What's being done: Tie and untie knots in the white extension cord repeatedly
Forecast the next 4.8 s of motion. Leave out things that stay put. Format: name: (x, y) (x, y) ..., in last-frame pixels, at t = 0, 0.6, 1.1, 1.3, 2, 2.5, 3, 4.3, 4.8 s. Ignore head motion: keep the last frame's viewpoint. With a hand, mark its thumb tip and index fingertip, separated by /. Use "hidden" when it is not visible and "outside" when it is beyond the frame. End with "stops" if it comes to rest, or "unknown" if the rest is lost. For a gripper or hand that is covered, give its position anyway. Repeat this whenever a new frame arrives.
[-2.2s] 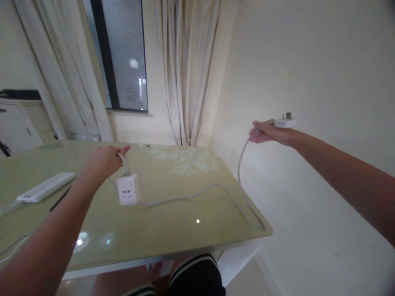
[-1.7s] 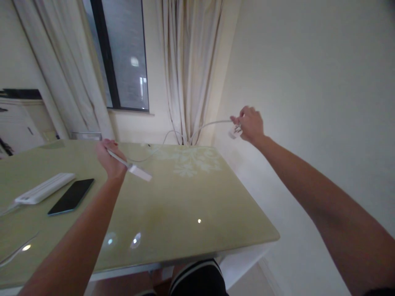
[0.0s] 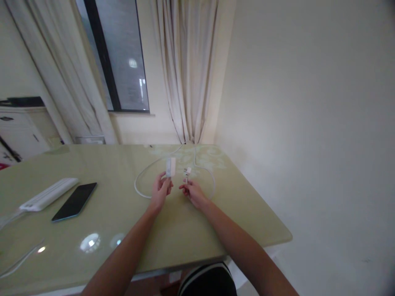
white extension cord: (176, 164) (179, 168) (183, 172) (183, 177) (182, 178) (182, 182) (181, 182) (181, 182) (181, 179)
left hand: (171, 176)/(169, 172) (182, 187)/(175, 190) (187, 201)/(183, 200) (188, 206)/(187, 208) (168, 178)/(171, 187) (169, 178)/(171, 187) (173, 181)/(173, 188) unknown
right hand: (182, 181)/(182, 180) (173, 197)/(174, 185) (190, 175)/(186, 190) (182, 183)/(183, 189) (178, 203)/(174, 200) (180, 206)/(180, 204) (175, 207)/(174, 193) (313, 139)/(310, 145) (250, 117)/(251, 124)

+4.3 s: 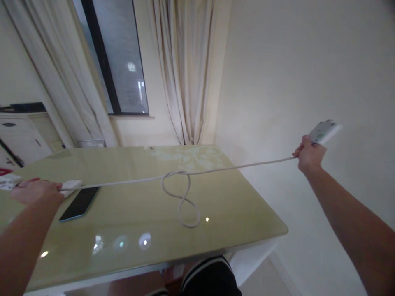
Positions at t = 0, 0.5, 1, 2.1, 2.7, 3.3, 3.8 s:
white extension cord: (181, 183) (181, 178) (171, 159) (168, 170) (176, 174) (176, 178) (169, 178)
right hand: (305, 137)/(302, 143) (245, 118)/(247, 125) (217, 109)/(211, 116) (179, 188)/(180, 193) (192, 171)/(184, 188) (186, 174)/(185, 180) (179, 192)/(173, 192)

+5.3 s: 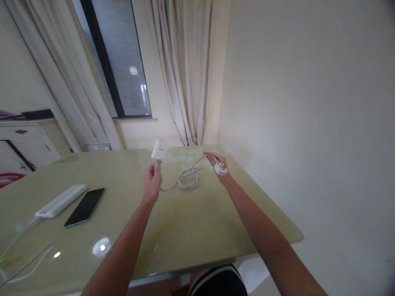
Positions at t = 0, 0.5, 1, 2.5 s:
white extension cord: (188, 177) (189, 177) (189, 178) (183, 186)
right hand: (207, 155)/(204, 155) (215, 164)/(206, 170) (182, 188)/(181, 187) (180, 195)/(179, 175)

